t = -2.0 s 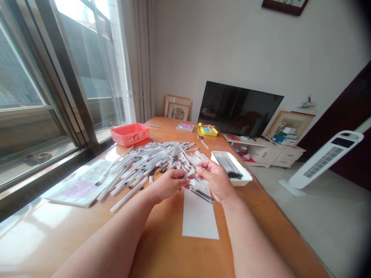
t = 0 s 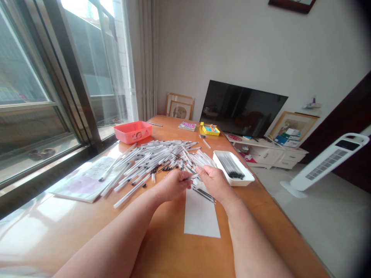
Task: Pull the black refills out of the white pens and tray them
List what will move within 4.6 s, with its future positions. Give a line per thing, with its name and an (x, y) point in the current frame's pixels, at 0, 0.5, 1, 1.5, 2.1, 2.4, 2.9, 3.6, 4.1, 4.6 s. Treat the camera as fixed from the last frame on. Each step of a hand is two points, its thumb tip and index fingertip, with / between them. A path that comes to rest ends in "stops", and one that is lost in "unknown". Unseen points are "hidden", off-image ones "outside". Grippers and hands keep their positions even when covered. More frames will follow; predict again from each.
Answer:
left hand: (193, 182)/(193, 189) (192, 182)/(190, 188) (193, 181)/(191, 188) (194, 178)/(191, 185) (197, 179)/(194, 187) (194, 179)/(191, 183) (196, 178)/(192, 187) (194, 177)/(191, 183) (161, 166)/(160, 170) (154, 178)/(155, 176)
right hand: (198, 169)/(206, 181) (198, 170)/(204, 179) (200, 168)/(201, 179) (199, 167)/(204, 178) (203, 164)/(206, 175) (202, 165)/(204, 176) (204, 164)/(206, 174) (200, 165)/(202, 177) (208, 162)/(207, 169) (209, 161)/(209, 170)

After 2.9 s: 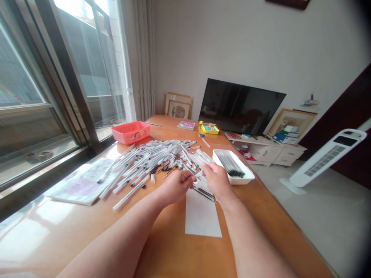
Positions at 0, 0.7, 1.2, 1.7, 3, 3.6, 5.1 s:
white pen: (198, 174) (196, 174) (194, 172) (195, 172) (185, 164) (184, 164) (182, 170)
left hand: (196, 178)/(192, 186) (194, 177)/(191, 183) (160, 166)/(160, 170) (154, 178)/(154, 177) (173, 162)/(170, 164) (173, 162)/(170, 163) (179, 160)/(176, 161)
right hand: (204, 163)/(206, 174) (200, 164)/(202, 176) (208, 161)/(207, 168) (208, 160)/(209, 169) (204, 160)/(203, 163) (201, 163)/(200, 165) (187, 175)/(186, 175)

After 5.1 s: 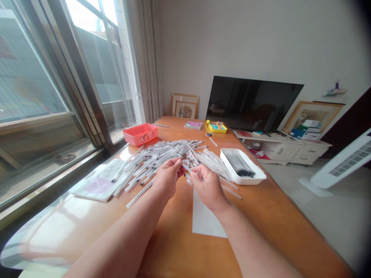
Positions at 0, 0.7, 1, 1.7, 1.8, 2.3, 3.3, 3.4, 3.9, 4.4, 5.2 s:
white pen: (188, 170) (189, 167) (189, 165) (242, 158) (242, 157) hidden hidden hidden hidden hidden hidden
left hand: (184, 160)/(182, 161) (178, 159)/(176, 157) (174, 158)/(173, 155) (177, 158)/(175, 156) (177, 158)/(175, 156) (178, 159)/(176, 157) (173, 164)/(172, 164) (174, 169)/(174, 170) (176, 171)/(178, 173) (181, 169)/(180, 172) (204, 176)/(201, 181)
right hand: (193, 174)/(192, 175) (195, 173)/(195, 169) (203, 168)/(201, 168) (249, 159)/(246, 158) (248, 160)/(245, 159) (241, 165)/(236, 164) (225, 161)/(222, 161) (225, 162)/(222, 162) (220, 184)/(217, 183) (219, 182)/(220, 181) (209, 176)/(209, 176)

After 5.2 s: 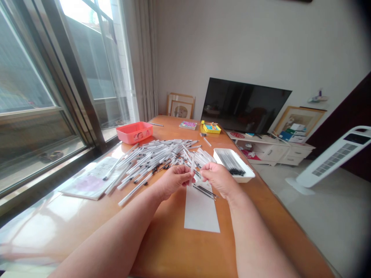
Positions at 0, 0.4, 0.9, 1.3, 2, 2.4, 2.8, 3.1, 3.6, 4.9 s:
white pen barrel: (192, 168) (183, 165) (181, 165) (183, 167) (185, 169) (193, 174) (193, 177) (193, 178) (196, 174) (185, 166)
black pen refill: (204, 190) (197, 188) (197, 185) (199, 177) (206, 179) (213, 159) (211, 161) (208, 164) (203, 165) hidden
left hand: (197, 174)/(194, 179) (188, 165)/(186, 170) (185, 165)/(185, 166) (188, 168)/(187, 170) (189, 167)/(188, 170) (195, 177)/(195, 180) (197, 179)/(196, 183) (197, 180)/(196, 185) (195, 179)/(196, 182) (189, 170)/(188, 173)
right hand: (202, 174)/(202, 174) (199, 193)/(201, 191) (199, 190)/(204, 190) (202, 183)/(204, 185) (202, 169)/(204, 172) (220, 155)/(223, 156) (219, 155)/(222, 156) (216, 156)/(220, 158) (209, 161)/(211, 153) (203, 163)/(201, 166)

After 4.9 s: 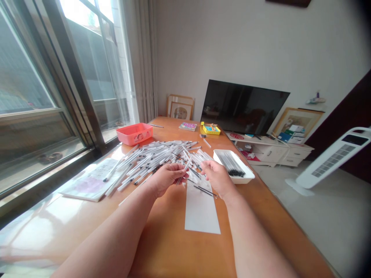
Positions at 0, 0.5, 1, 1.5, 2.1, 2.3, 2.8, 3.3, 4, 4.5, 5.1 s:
white pen barrel: (186, 168) (187, 169) (177, 160) (192, 171) (202, 170) (202, 170) (203, 168) (204, 167) (203, 179) (193, 167) (192, 169)
left hand: (189, 171)/(188, 174) (193, 173)/(190, 178) (182, 164)/(180, 167) (195, 176)/(193, 180) (174, 171)/(181, 171) (176, 173)/(180, 172) (174, 173)/(176, 172) (184, 171)/(185, 168) (183, 164)/(183, 161) (187, 166)/(187, 163) (189, 169)/(188, 165)
right hand: (204, 165)/(201, 167) (206, 171)/(205, 171) (206, 174)/(203, 173) (199, 163)/(196, 163) (212, 158)/(212, 161) (212, 158)/(212, 161) (213, 157)/(213, 161) (216, 156)/(214, 159) (201, 163)/(202, 161) (194, 170)/(193, 167) (194, 172)/(191, 171)

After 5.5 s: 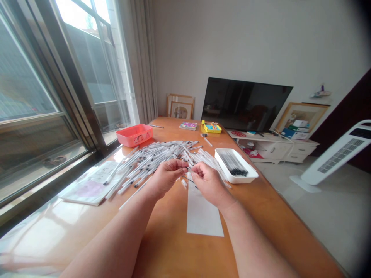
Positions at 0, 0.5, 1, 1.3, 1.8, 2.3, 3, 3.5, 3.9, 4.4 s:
left hand: (190, 170)/(189, 167) (188, 166)/(188, 167) (188, 167)/(187, 169) (186, 164)/(188, 165) (189, 168)/(190, 167) (189, 168)/(189, 169) (189, 168)/(187, 172) stops
right hand: (194, 174)/(192, 174) (195, 174)/(193, 173) (194, 173)/(191, 174) (193, 173)/(191, 174) (194, 173)/(192, 173) (195, 173)/(193, 173) (193, 174)/(192, 178) (189, 175)/(191, 175) (190, 173)/(189, 181) (188, 173)/(189, 177)

